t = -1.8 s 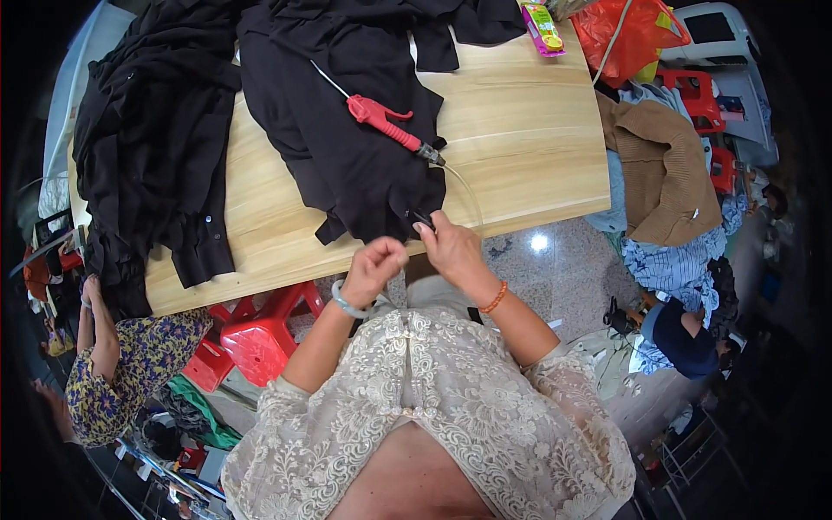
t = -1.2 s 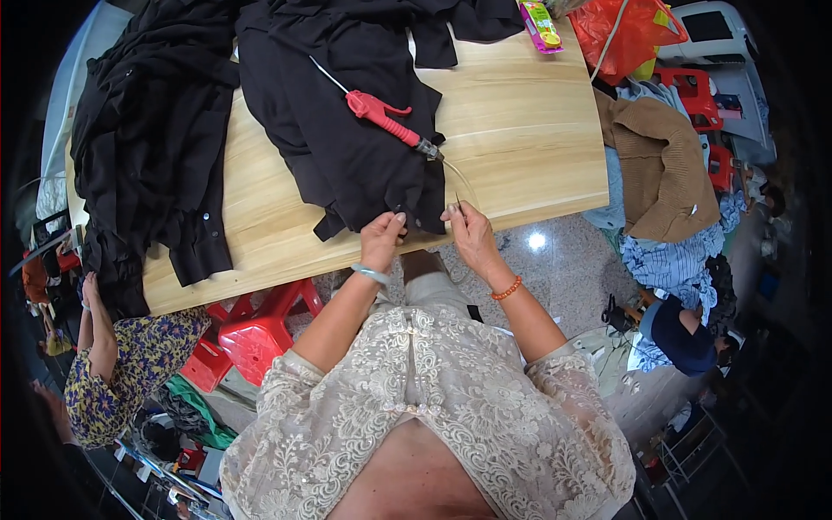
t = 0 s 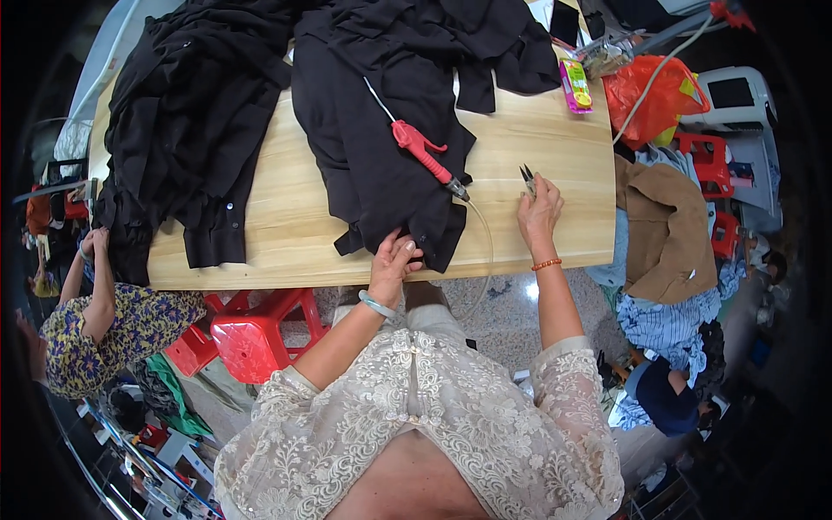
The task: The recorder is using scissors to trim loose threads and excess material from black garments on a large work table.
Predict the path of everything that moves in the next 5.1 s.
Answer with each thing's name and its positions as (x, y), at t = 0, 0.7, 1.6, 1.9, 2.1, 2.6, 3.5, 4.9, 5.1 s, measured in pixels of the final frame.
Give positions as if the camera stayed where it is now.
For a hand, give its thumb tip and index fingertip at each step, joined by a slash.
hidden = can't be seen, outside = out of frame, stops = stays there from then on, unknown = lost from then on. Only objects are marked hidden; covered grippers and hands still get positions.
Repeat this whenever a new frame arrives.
black thread snips: (529, 182) (499, 186) stops
red air blow gun: (413, 142) (441, 135) (509, 233) (462, 163) (417, 130) (353, 140) (334, 134) (340, 124) (326, 136)
black buttoned shirt: (377, 130) (378, 136) (364, 113) (372, 97) (364, 86) (343, 78) (348, 91) (362, 94) (338, 98)
left hand: (410, 244)/(404, 228) (432, 252)/(428, 242) (413, 238)/(410, 232) (393, 209)/(392, 198) (391, 198)/(382, 190) (405, 191)/(384, 187) (390, 206)/(380, 200) (404, 194)/(389, 187) (400, 202)/(386, 196)
right hand: (525, 194)/(537, 175) (448, 155)/(447, 133) (504, 256)/(498, 230) (456, 189)/(452, 170) (416, 157)/(410, 145) (366, 167)/(361, 160) (343, 158)/(348, 151) (362, 153)/(355, 150) (347, 162)/(342, 156)

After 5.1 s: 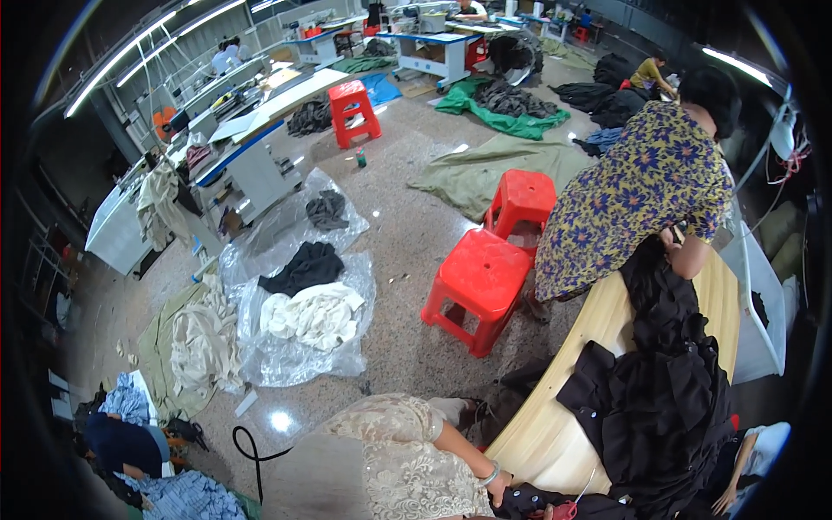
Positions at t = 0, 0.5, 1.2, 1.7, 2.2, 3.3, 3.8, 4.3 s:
red air blow gun: (566, 511) (563, 513) (561, 516) outside outside outside outside outside
black buttoned shirt: (572, 507) (556, 500) (554, 511) outside outside (662, 447) stops
black buttoned shirt: hidden hidden hidden hidden outside outside (551, 519) outside
left hand: (489, 507)/(497, 493) (489, 502)/(496, 490) (485, 511)/(494, 499) (484, 517)/(484, 510) unknown
right hand: (543, 509)/(547, 505) (540, 511)/(544, 510) (545, 513)/(543, 513) outside outside outside outside (498, 513)/outside

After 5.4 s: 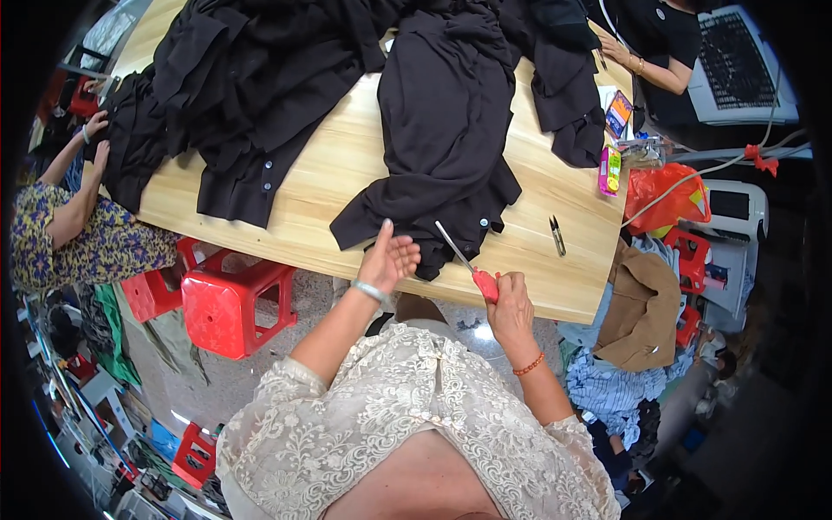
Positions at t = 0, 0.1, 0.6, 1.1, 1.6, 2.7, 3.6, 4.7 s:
red air blow gun: (484, 282) (485, 281) (478, 287) (464, 288) (504, 295) (531, 286) (498, 249) (502, 289)
black buttoned shirt: (445, 123) (445, 123) (446, 126) (447, 132) (445, 131) (448, 101) (266, 38) (266, 38)
left hand: (385, 222)/(406, 242) (384, 211)/(402, 229) (374, 226)/(384, 225) (364, 212)/(373, 213) (454, 239)/(447, 238) (469, 217)/(456, 214) (176, 95)/(179, 93) (420, 201)/(415, 202)
right hand: (489, 295)/(499, 282) (490, 294)/(501, 280) (481, 297)/(487, 284) (469, 303)/(476, 288) (499, 306)/(507, 295) (520, 294)/(527, 288) (490, 258)/(499, 255) (500, 298)/(506, 290)

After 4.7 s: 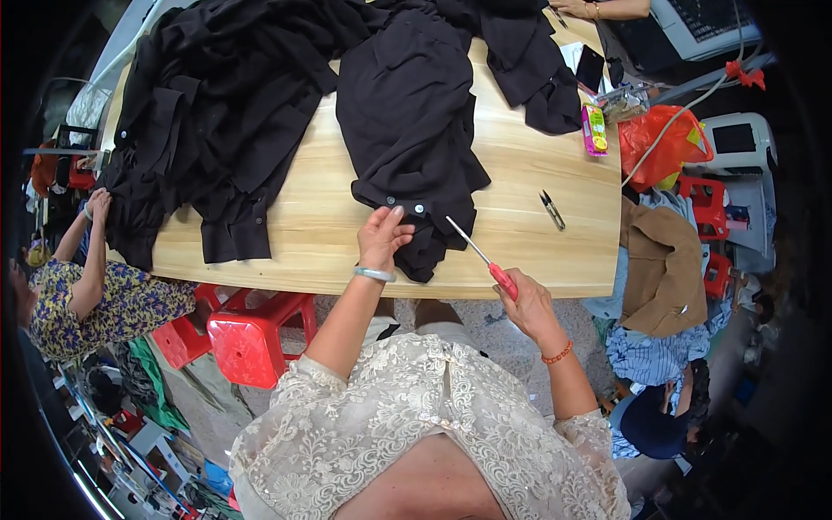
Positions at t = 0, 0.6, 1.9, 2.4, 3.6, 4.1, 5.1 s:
red air blow gun: (501, 278) (488, 267) (511, 271) (501, 265) (449, 253) (458, 257) (467, 219)
black buttoned shirt: (410, 117) (405, 118) (396, 121) (386, 117) (399, 111) (398, 104) (239, 36)
left hand: (399, 208)/(396, 209) (411, 208)/(410, 213) (342, 222)/(335, 191) (330, 229)/(330, 228) (345, 213)/(349, 213) (368, 218)/(355, 217) (111, 101)/(114, 92)
right hand: (499, 288)/(506, 279) (486, 286)/(498, 278) (508, 285)/(516, 275) (497, 278)/(503, 267) (447, 273)/(458, 260) (456, 272)/(464, 258) (459, 228)/(472, 227)

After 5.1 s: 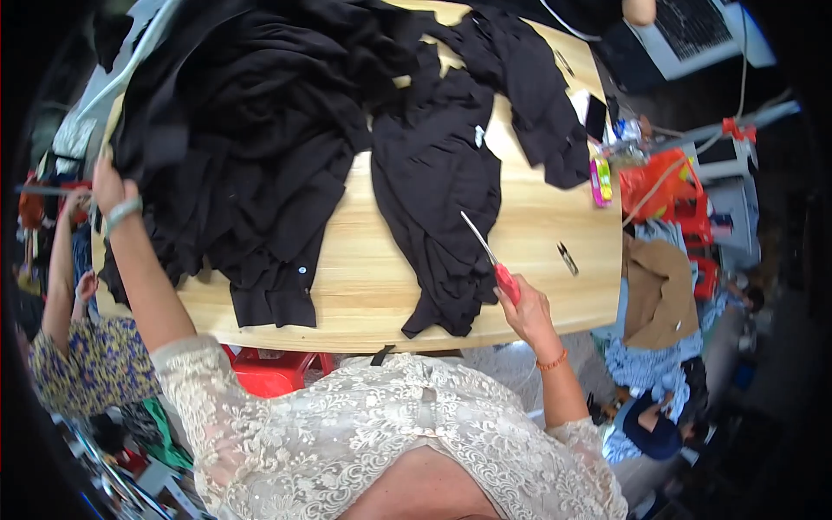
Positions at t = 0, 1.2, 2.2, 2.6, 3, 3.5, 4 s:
red air blow gun: (504, 279) (482, 243) (459, 304) (508, 289) (497, 314) (504, 329) (483, 333)
black buttoned shirt: (247, 78) (243, 120) stops
black buttoned shirt: (435, 182) (431, 171) (431, 179) (434, 190) (436, 208) stops
left hand: (109, 149)/(112, 138) (447, 251)/(442, 245) (444, 314)/(431, 292) (378, 299)/(381, 286) (401, 327)/(400, 326) (401, 292)/(401, 298) (397, 300)/(401, 302)
right hand: (498, 289)/(508, 286) (475, 272)/(483, 255) (457, 329)/(458, 310) (507, 303)/(510, 289) (504, 329)/(509, 316) (506, 335)/(511, 324) (489, 343)/(491, 331)

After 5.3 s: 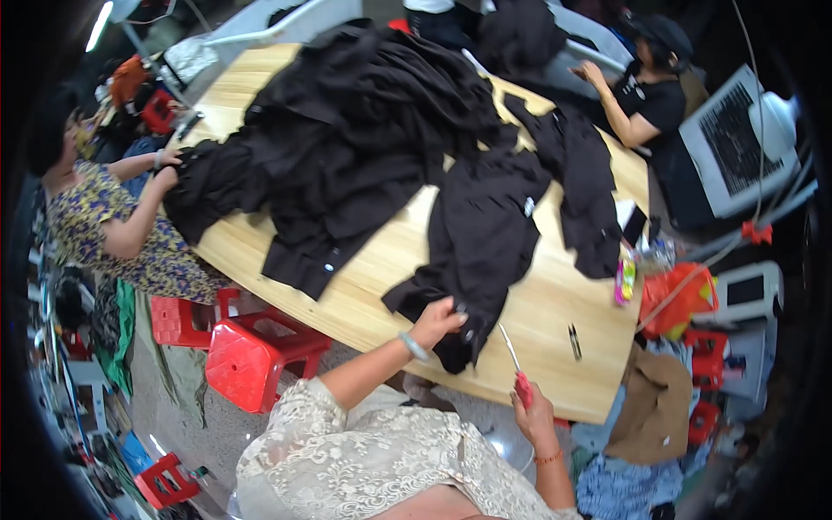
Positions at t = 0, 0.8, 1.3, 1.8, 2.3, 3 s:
red air blow gun: (523, 387) (502, 354) (482, 346) (481, 334) (477, 307) (515, 340)
black buttoned shirt: (481, 240) (389, 93) (405, 106) (400, 104) (399, 108) (387, 100)
left hand: (463, 313)/(463, 308) (361, 91)/(337, 46) (341, 71)/(329, 63) (321, 74)/(312, 78) (321, 77)/(311, 78) (317, 81)/(314, 67)
right hand: (514, 394)/(520, 386) (494, 361)/(503, 354) (473, 349)/(485, 348) (471, 333)/(482, 332) (475, 314)/(484, 302) (506, 342)/(512, 351)

